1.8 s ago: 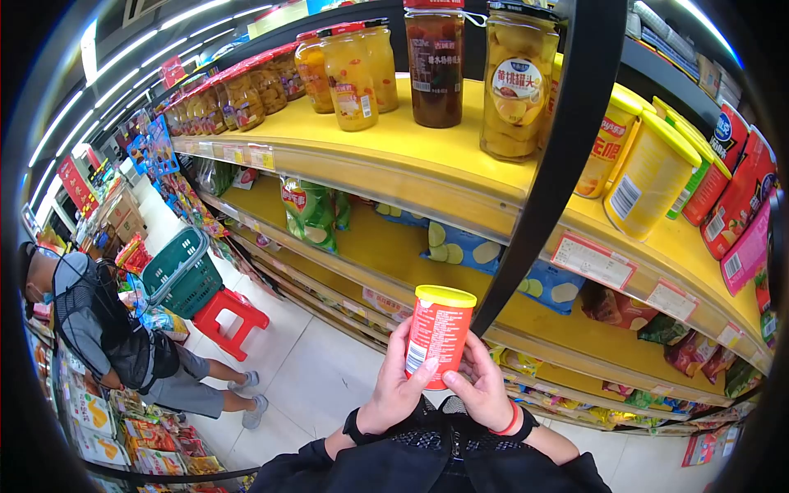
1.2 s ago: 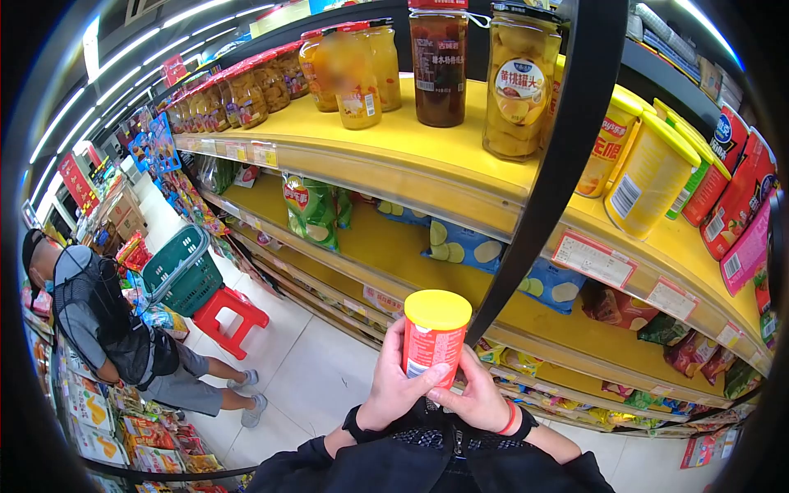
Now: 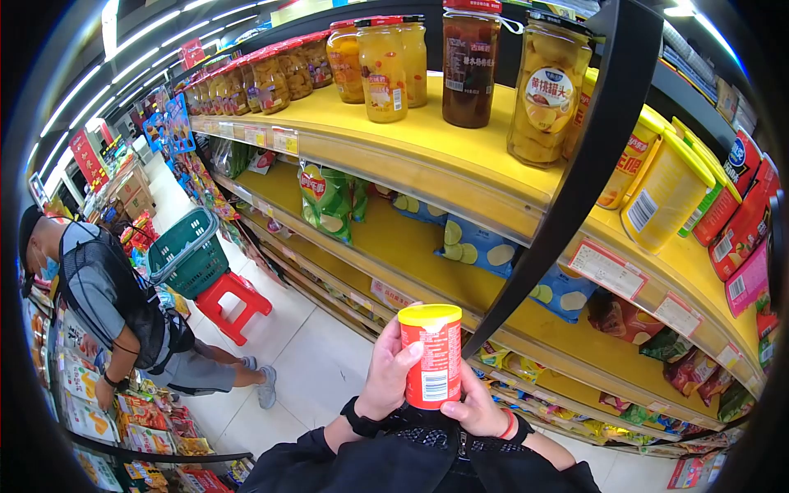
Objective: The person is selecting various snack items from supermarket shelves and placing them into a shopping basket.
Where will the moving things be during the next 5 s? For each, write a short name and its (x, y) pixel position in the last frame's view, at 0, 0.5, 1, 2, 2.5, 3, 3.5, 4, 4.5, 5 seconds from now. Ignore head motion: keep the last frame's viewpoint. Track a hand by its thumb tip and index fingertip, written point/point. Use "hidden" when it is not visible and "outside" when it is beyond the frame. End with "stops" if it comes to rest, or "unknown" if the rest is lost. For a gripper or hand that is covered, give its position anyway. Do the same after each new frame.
short red chip can with yellow lid: (432, 356) (434, 367) (397, 361) (428, 349) (432, 355) (434, 359) (440, 359) (441, 360) (443, 354) (409, 339)
left hand: (420, 346)/(421, 308) (439, 368)/(429, 316) (382, 360)/(405, 326) (412, 335)/(433, 319) (421, 339)/(427, 316) (411, 335)/(428, 322) unknown
right hand: (440, 407)/(439, 348) (430, 410)/(434, 353) (407, 400)/(401, 351) (454, 376)/(421, 358) (452, 384)/(424, 365) (457, 388)/(424, 365) (460, 388)/(431, 366) (462, 389)/(431, 366) (442, 392)/(444, 350) (479, 440)/(474, 424)

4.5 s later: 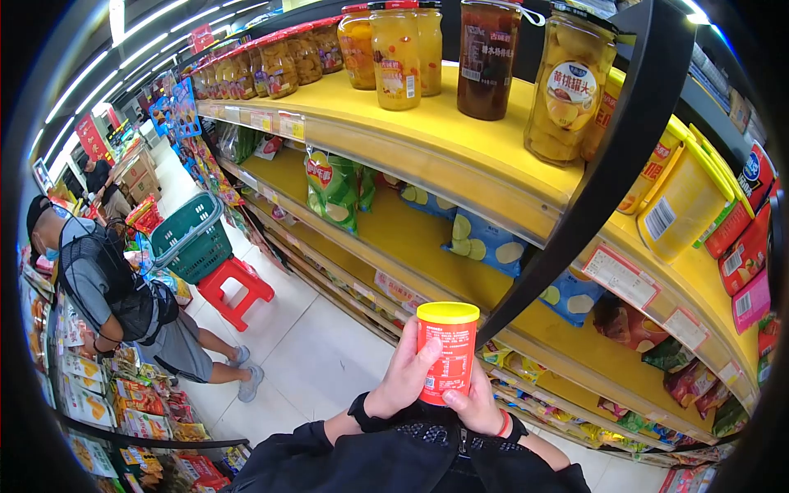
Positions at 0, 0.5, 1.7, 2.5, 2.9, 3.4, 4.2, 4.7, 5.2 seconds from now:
short red chip can with yellow lid: (446, 354) (412, 337) (394, 313) (432, 329) (439, 324) (422, 323) (452, 349) (465, 354) (455, 368)
left hand: (436, 341)/(437, 319) (396, 327)/(405, 295) (372, 291)/(392, 271) (419, 310)/(442, 295) (423, 308)/(448, 294) (400, 291)/(432, 290) (417, 325)/(450, 314) (466, 370)/(446, 310) (447, 353)/(438, 302)
right hand: (443, 393)/(447, 349) (479, 444)/(475, 428) unknown

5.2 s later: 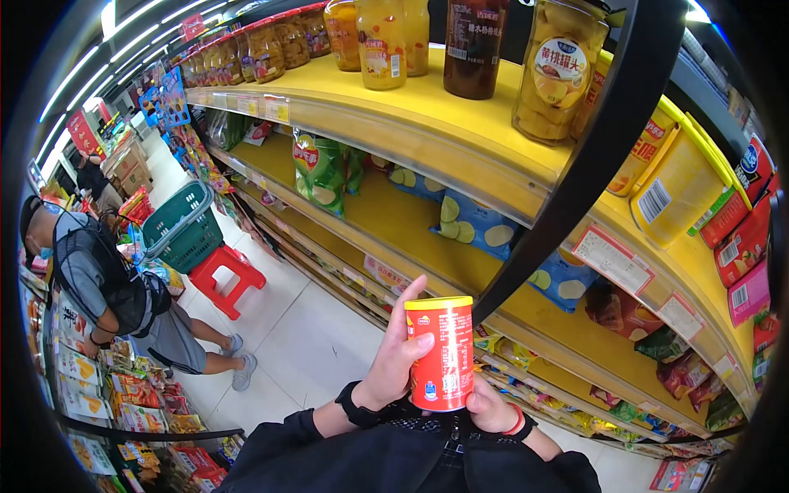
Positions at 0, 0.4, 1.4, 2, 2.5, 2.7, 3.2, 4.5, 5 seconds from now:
short red chip can with yellow lid: (440, 352) (439, 352) (445, 350) (444, 348) (440, 346) (442, 344) (435, 320) (232, 270) (209, 214)
left hand: (431, 337)/(423, 284) (426, 329)/(423, 282) (439, 350)/(433, 283) (437, 352)/(432, 283) (438, 344)/(430, 287) (441, 343)/(432, 284) unknown
right hand: (472, 397)/(431, 362) (459, 397)/(432, 355) (471, 375)/(434, 356) (465, 375)/(437, 350) unknown

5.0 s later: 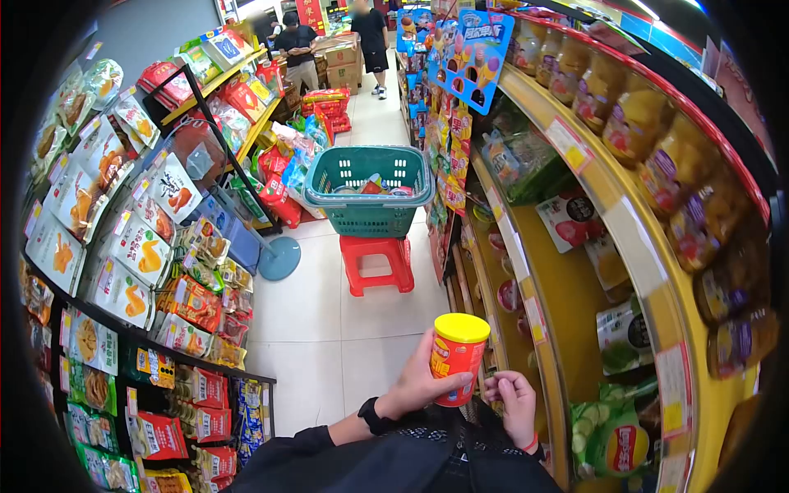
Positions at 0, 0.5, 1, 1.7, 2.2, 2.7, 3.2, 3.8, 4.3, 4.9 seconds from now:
short red chip can with yellow lid: (457, 360) (407, 257) (371, 211) (362, 173) (368, 207) (368, 205) (368, 205) hidden hidden hidden
tall lime-green chip can with white lid: hidden (377, 182) (377, 182) (377, 182) (377, 182) (377, 182) (377, 182) (377, 182) (380, 183) (370, 141)
jar with red label and gold lid: (371, 187) (371, 187) (371, 187) (371, 187) (371, 187) (374, 196) (374, 205) (368, 217) stops
left hand: (471, 377)/(457, 331) (407, 259)/(406, 230) (371, 209)/(372, 190) (364, 180)/(361, 164) (357, 202)/(363, 198) (370, 192)/(368, 183) (366, 202)/(368, 201) (367, 193)/(367, 192) (380, 183)/(373, 180) (367, 143)/(362, 132)
right hand: (505, 379)/(497, 375) (445, 283)/(441, 281) (391, 225)/(391, 225) (429, 185)/(429, 185) (414, 180)/(416, 180) (402, 187)/(406, 187) (400, 189)/(404, 189) (397, 190)/(402, 191) (395, 192)/(401, 194) (395, 181)/(401, 183)

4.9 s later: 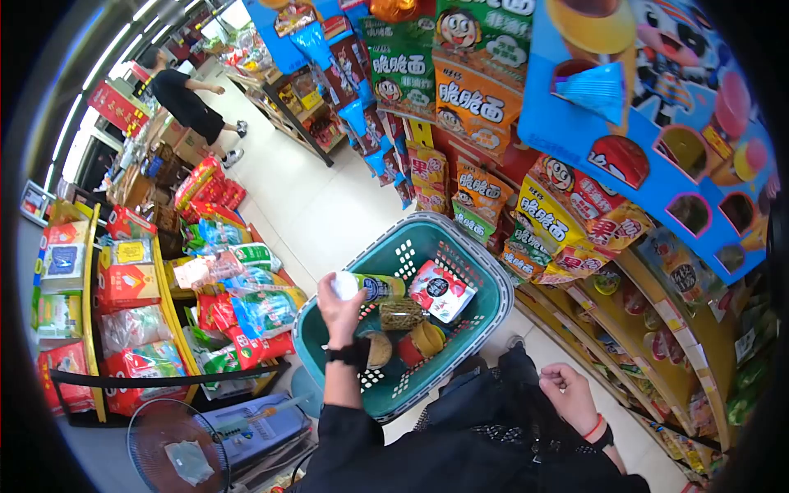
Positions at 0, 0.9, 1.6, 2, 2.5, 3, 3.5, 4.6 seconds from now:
tall lime-green chip can with white lid: (367, 287) (513, 355) (487, 355) (496, 351) (626, 430) outside hidden hidden
left hand: (364, 291)/(334, 277) (544, 420)/(477, 294) (487, 411)/(510, 333) (509, 407)/(517, 331) (622, 484)/(648, 419) unknown
right hand: (541, 382)/(544, 371) (502, 441)/(536, 369) (497, 435)/(543, 376) (499, 432)/(555, 378) (588, 492)/(640, 456) outside unknown

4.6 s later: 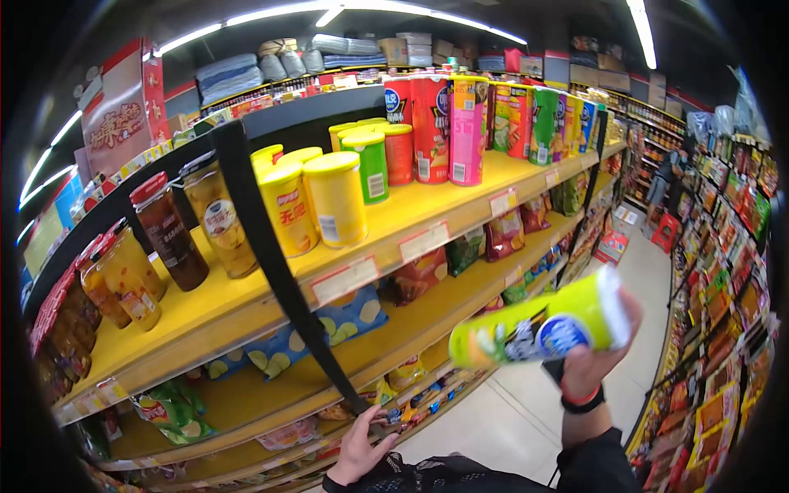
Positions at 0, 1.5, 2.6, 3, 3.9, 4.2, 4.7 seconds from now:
tall lime-green chip can with white lid: (542, 327) (501, 120) (498, 123) (498, 123) hidden hidden hidden
tall pink Lay's chip can with yellow lid: (467, 132) (467, 132) (473, 325) (414, 356) outside outside hidden
left hand: (398, 439)/(379, 406) (401, 396)/(369, 375) (430, 334)/(466, 321) (462, 383)/(406, 348) outside unknown
right hand: (571, 352)/(619, 288) (489, 70)/(502, 62) (531, 264)/(486, 236) (478, 363)/(425, 330) outside unknown

